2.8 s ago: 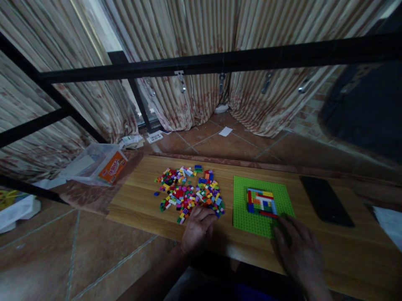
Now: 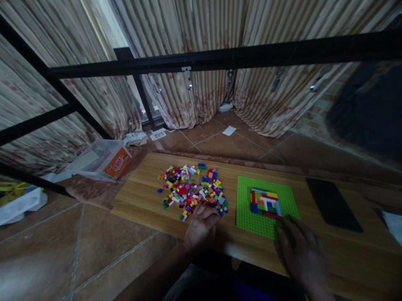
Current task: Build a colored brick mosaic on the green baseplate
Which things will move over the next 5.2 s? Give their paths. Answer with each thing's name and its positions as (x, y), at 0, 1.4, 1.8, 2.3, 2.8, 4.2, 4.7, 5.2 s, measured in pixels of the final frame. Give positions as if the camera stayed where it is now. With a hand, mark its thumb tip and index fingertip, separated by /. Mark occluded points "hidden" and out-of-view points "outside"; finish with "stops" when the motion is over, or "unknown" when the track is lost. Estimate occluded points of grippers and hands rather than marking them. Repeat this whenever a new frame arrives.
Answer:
small lavender brick: hidden hidden hidden hidden hidden (192, 212) (194, 206) (226, 209)
left hand: (214, 220)/(222, 221) (172, 206)/(176, 202) (176, 203)/(177, 197) (180, 207)/(183, 203) (172, 208)/(175, 202) (193, 214)/(195, 209) (194, 207)/(196, 204) (227, 212)/(230, 208)

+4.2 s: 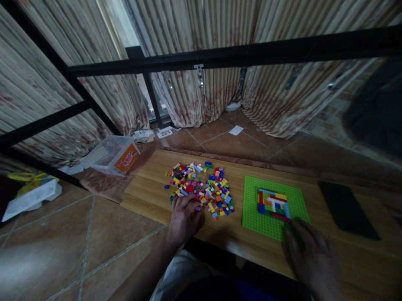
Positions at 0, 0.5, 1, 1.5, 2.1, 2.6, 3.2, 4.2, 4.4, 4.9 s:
small lavender brick: (198, 209) (200, 203) (233, 207) (273, 206) (283, 202) stops
left hand: (199, 211)/(202, 206) (200, 203)/(202, 201) (234, 210)/(237, 207) (274, 209)/(280, 206) (286, 205)/(286, 204) (286, 206)/(286, 200) (281, 210)/(287, 207) (276, 214)/(284, 207) (257, 220)/(266, 214) (207, 210)/(214, 205)
right hand: (286, 237)/(288, 224) (286, 232)/(290, 221) (287, 231)/(290, 219) (288, 230)/(289, 218) (288, 229)/(288, 218) (288, 229)/(290, 218) (287, 229)/(290, 219) (287, 230)/(289, 220) (287, 230)/(289, 220) (286, 236)/(287, 223)

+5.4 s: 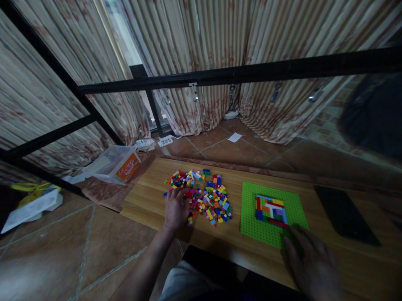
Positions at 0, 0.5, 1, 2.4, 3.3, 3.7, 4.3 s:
left hand: (187, 198)/(189, 190) (189, 197)/(190, 192) (197, 200)/(199, 194) (205, 180)/(215, 174) (183, 177)/(184, 172) (190, 186)/(193, 181) (213, 205)/(217, 198)
right hand: (286, 243)/(288, 230) (286, 245)/(284, 231) (285, 242)/(288, 230) (285, 242)/(288, 229) (287, 248)/(284, 241) (285, 246)/(285, 234) (286, 244)/(288, 232)

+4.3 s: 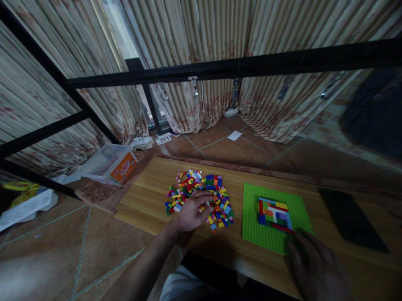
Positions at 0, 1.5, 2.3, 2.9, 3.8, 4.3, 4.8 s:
long thin light blue brick: hidden (200, 174) (244, 219) (266, 226) (201, 206) (206, 208) (205, 208)
left hand: (213, 209)/(217, 201) (195, 178)/(194, 179) (239, 218)/(246, 219) (259, 221)/(265, 226) (197, 209)/(197, 209) (202, 212)/(202, 212) (201, 211)/(203, 211)
right hand: (290, 250)/(291, 236) (288, 245)/(292, 233) (290, 243)/(292, 232) (291, 242)/(293, 231) (300, 248)/(300, 236) (239, 229)/(237, 218) (228, 214)/(227, 205)

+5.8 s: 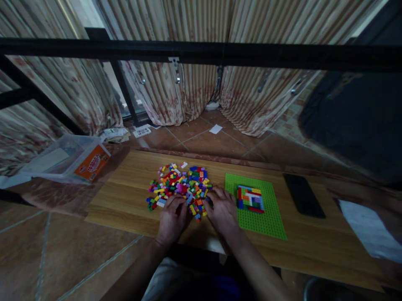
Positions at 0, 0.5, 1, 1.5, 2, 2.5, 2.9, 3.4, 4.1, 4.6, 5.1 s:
square light blue brick: (210, 200) (210, 200) (210, 200) (245, 205) (241, 204) stops
small orange brick: (200, 202) (200, 202) (200, 202) (200, 202) (200, 202) (200, 202) (200, 202) (200, 202) (200, 202) (197, 201) (241, 212)
right hand: (204, 200)/(206, 196) (208, 203)/(207, 198) (208, 202)/(210, 199) (246, 209)/(246, 204) (243, 207)/(241, 201) (242, 205)/(240, 202) (241, 205)/(239, 203) (255, 210)/(253, 203) (209, 211)/(203, 204) (196, 204)/(195, 203) (240, 215)/(236, 209)

